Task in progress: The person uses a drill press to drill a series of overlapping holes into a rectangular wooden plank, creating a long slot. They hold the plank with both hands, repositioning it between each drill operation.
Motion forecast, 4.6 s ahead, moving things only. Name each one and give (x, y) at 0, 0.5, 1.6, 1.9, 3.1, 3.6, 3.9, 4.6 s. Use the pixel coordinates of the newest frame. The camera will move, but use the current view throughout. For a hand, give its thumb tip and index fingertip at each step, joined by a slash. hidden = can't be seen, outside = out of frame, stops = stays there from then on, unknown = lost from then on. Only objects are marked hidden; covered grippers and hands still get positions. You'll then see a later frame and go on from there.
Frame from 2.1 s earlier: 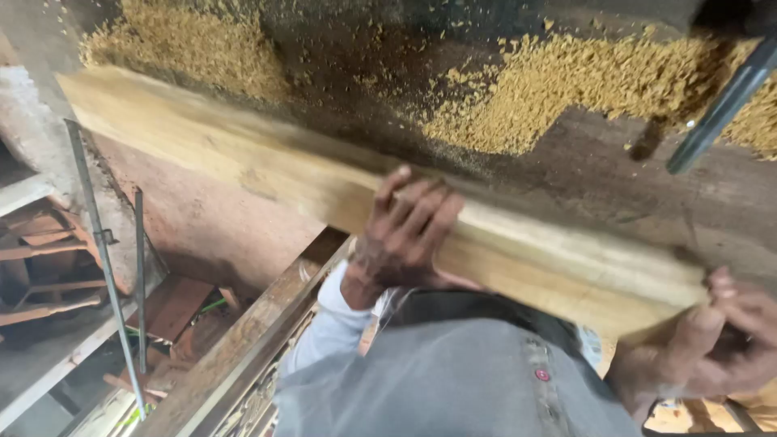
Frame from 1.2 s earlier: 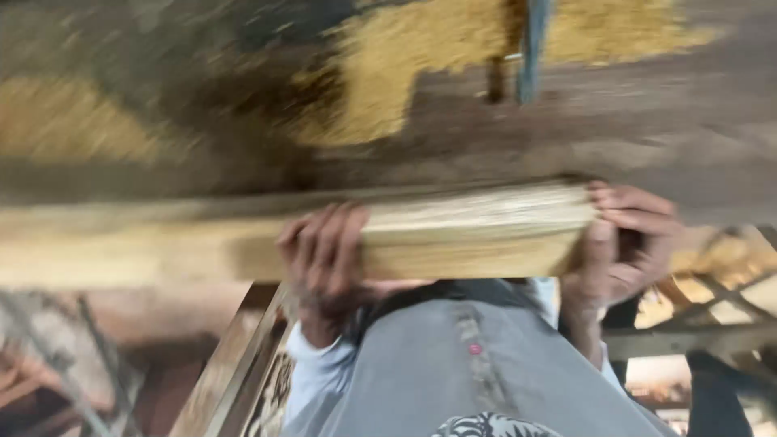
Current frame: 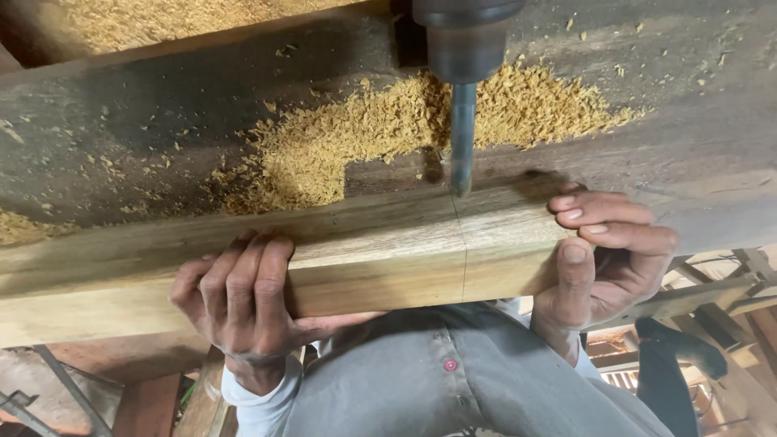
long pale wooden plank: (273, 267) (269, 261) (256, 253) (252, 254) (246, 259) (247, 258) (244, 256) (242, 244)
left hand: (370, 325)/(284, 249) (369, 318)/(281, 243) (366, 311)/(281, 234) (363, 309)/(281, 231) (372, 308)/(283, 228) (381, 310)/(281, 227) (372, 304)/(280, 225) (372, 303)/(274, 216)
right hand: (576, 244)/(597, 238) (579, 236)/(601, 231) (585, 248)/(573, 222) (586, 252)/(571, 222) (599, 254)/(575, 209) (602, 258)/(573, 211) (599, 257)/(574, 207) (607, 247)/(585, 197)

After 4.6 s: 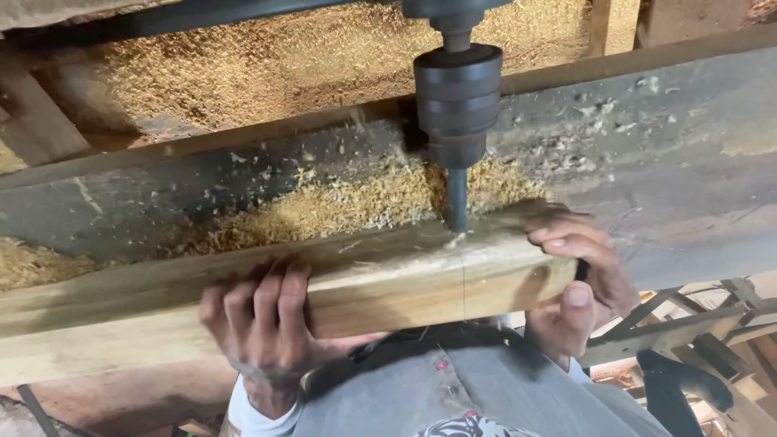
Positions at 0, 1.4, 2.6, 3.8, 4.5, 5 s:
long pale wooden plank: (277, 295) (276, 289) (290, 334) (284, 306) (284, 300) (283, 295)
left hand: (384, 343)/(301, 270) (377, 341)/(297, 266) (394, 370)/(319, 306) (370, 351)/(294, 288) (361, 356)/(292, 283) (372, 345)/(297, 274)
right hand: (574, 291)/(554, 249) (579, 289)/(556, 244) (547, 325)/(536, 302) (535, 282)/(534, 274) (549, 309)/(530, 273) (558, 305)/(535, 267)

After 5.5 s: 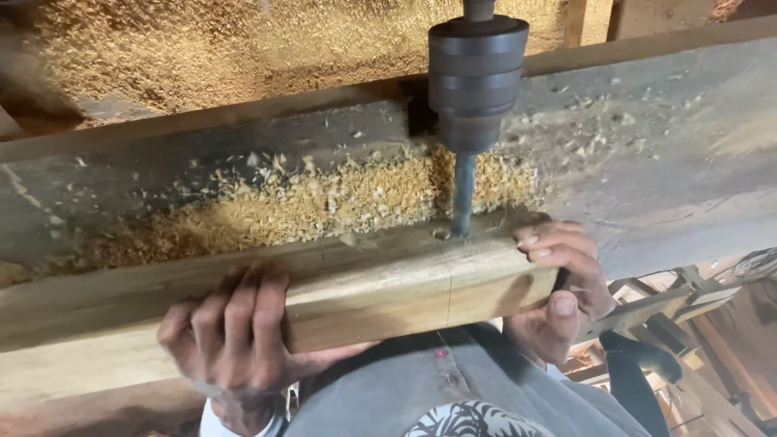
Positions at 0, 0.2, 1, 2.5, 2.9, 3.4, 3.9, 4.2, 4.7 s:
long pale wooden plank: (270, 306) (265, 305) (264, 300) (259, 291) (257, 294) (268, 330) (274, 320) (278, 308) (281, 300)
left hand: (371, 351)/(279, 279) (368, 355)/(279, 277) (367, 349)/(279, 269) (353, 331)/(269, 258) (364, 332)/(264, 253) (381, 369)/(290, 302) (385, 364)/(293, 296) (377, 359)/(291, 288) (380, 352)/(290, 285)
right hand: (561, 301)/(536, 260) (563, 300)/(536, 257) (575, 300)/(543, 252) (577, 297)/(547, 241) (575, 284)/(546, 240) (535, 298)/(527, 283) (552, 309)/(542, 282) (556, 299)/(545, 270) (563, 298)/(548, 264)

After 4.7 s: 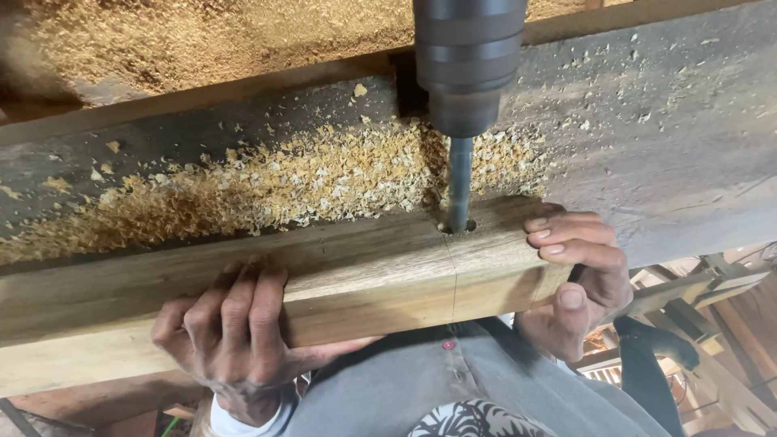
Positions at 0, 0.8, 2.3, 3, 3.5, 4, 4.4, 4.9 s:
long pale wooden plank: (267, 294) (262, 296) (251, 288) (260, 303) (254, 290) (252, 295) (259, 293) (251, 288)
left hand: (372, 347)/(279, 277) (356, 352)/(276, 279) (368, 339)/(260, 269) (362, 360)/(277, 280) (370, 344)/(267, 268) (369, 349)/(263, 273) (374, 345)/(279, 267) (380, 339)/(269, 262)
right hand: (567, 294)/(551, 256) (557, 300)/(545, 267) (576, 273)/(559, 236) (558, 294)/(546, 267) (572, 275)/(554, 241) (566, 279)/(551, 253) (569, 279)/(556, 251) (583, 259)/(562, 230)

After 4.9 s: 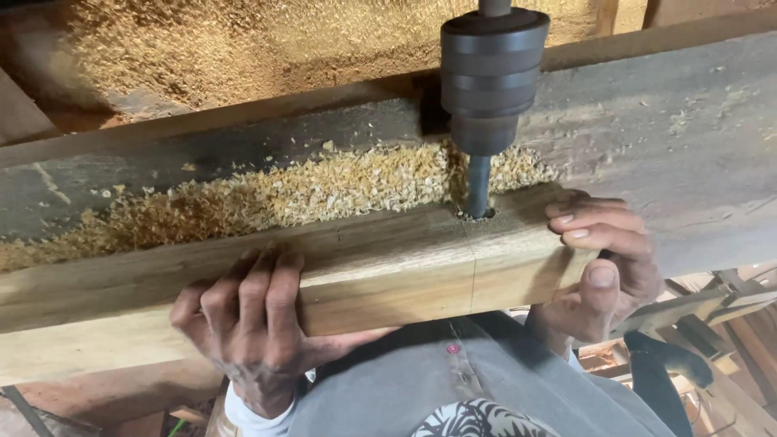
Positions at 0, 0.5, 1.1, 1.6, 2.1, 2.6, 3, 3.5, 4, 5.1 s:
long pale wooden plank: (277, 285) (283, 301) (278, 287) (284, 297) (284, 289) (280, 290) (279, 314) (279, 305) (276, 304) (272, 299)
left hand: (397, 338)/(293, 262) (397, 350)/(303, 277) (399, 341)/(299, 261) (383, 352)/(296, 277) (384, 346)/(288, 279) (379, 343)/(279, 269) (371, 367)/(286, 298) (362, 351)/(281, 286) (353, 345)/(279, 278) (364, 352)/(269, 284)
right hand: (596, 267)/(575, 239) (576, 291)/(564, 273) (597, 270)/(577, 246) (571, 289)/(561, 272) (577, 286)/(560, 259) (587, 270)/(564, 249) (536, 301)/(544, 289) (544, 288)/(555, 281) (548, 289)/(559, 277) (554, 313)/(548, 283)

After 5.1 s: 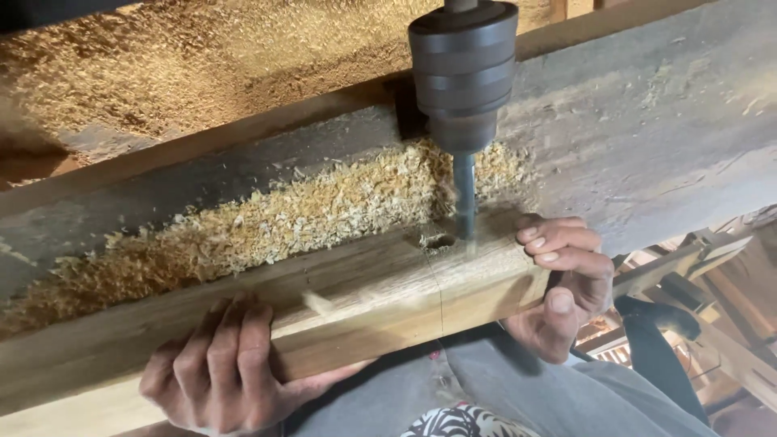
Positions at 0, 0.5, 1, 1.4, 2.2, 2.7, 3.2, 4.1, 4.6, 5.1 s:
long pale wooden plank: (265, 329) (264, 327) (258, 326) (261, 325) (265, 327) (257, 326) (244, 332) (248, 333) (273, 350) (273, 340)
left hand: (370, 369)/(259, 313) (276, 331)/(258, 298) (368, 356)/(247, 319) (379, 361)/(250, 302) (381, 360)/(262, 304) (360, 373)/(261, 298) (354, 366)/(253, 297) (367, 362)/(251, 300) (371, 386)/(277, 328) (380, 382)/(278, 319)
right hand: (557, 298)/(546, 268) (561, 298)/(547, 265) (558, 297)/(546, 260) (564, 293)/(546, 256) (610, 314)/(565, 267) (601, 307)/(564, 258) (598, 310)/(555, 262) (563, 278)/(563, 255) (551, 314)/(552, 289) (563, 304)/(554, 280)

